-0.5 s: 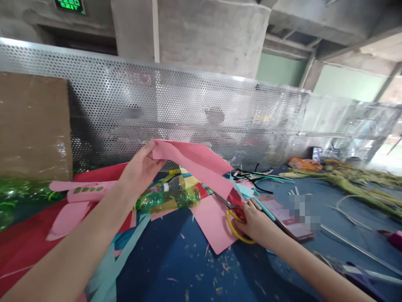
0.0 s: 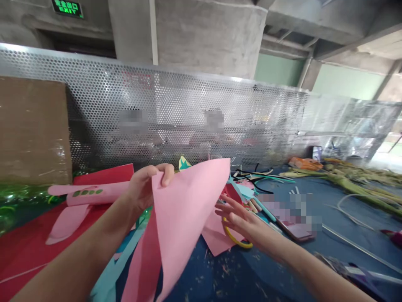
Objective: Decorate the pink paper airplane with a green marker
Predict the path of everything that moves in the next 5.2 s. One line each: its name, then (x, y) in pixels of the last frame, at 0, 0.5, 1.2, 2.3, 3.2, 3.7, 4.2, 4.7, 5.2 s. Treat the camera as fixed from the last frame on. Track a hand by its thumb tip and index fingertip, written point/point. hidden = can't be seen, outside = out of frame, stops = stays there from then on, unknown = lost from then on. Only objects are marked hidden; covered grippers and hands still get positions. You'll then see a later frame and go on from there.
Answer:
large pink paper sheet: (185, 210) (220, 229) (216, 205) (214, 209) (188, 174) (190, 204) (196, 269) (205, 266) (206, 263)
pink paper strip: (143, 262) (169, 251) (170, 195) (236, 174) (237, 216) (230, 207) (217, 193) (217, 193) hidden
left hand: (168, 173)/(159, 186) (187, 174)/(183, 181) (184, 165)/(185, 162) (193, 188)/(193, 182) (164, 176)/(165, 161) unknown
right hand: (230, 213)/(217, 196) (230, 206)/(228, 208) (235, 203)/(242, 181) (236, 201)/(236, 195) (247, 211)/(240, 196) (243, 209)/(240, 207) (233, 205)/(224, 200) (225, 205)/(222, 196) (214, 201)/(206, 195)

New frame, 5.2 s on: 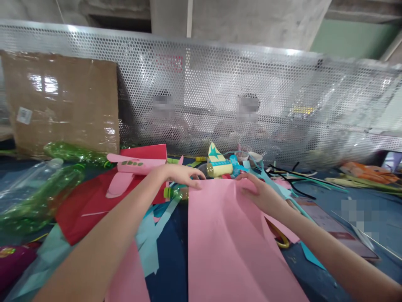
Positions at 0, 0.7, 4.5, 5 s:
large pink paper sheet: (232, 243) (236, 245) (308, 227) (278, 217)
green plastic bottle: (180, 194) (180, 194) (264, 188) (242, 187)
left hand: (204, 190)/(205, 182) (189, 207)/(205, 183) (248, 150)/(256, 161) (254, 156)/(249, 158)
right hand: (244, 189)/(236, 182) (215, 201)/(211, 183) (260, 177)/(238, 193) (244, 179)/(228, 196)

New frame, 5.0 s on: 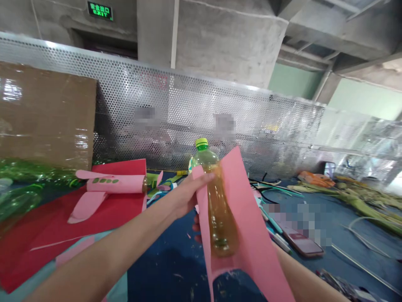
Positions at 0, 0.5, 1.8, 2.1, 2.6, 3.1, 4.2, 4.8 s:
large pink paper sheet: (242, 226) (210, 223) (219, 225) (218, 224) (213, 219) (212, 213) (198, 229) (223, 256)
green plastic bottle: (215, 201) (204, 188) (207, 196) (210, 195) (206, 192) (206, 190) (205, 197) (255, 218)
left hand: (219, 174)/(220, 174) (216, 171)/(211, 171) (213, 174)/(208, 170) (217, 177)/(206, 169) (214, 176)/(204, 168) (219, 176)/(202, 164) (217, 177)/(218, 182) (251, 273)/(278, 233)
right hand: (217, 193)/(202, 211) (212, 197)/(209, 182) (224, 187)/(208, 186) (215, 200)/(219, 173) (217, 201)/(213, 174) (208, 207)/(214, 177) (224, 193)/(224, 192) (276, 180)/(252, 183)

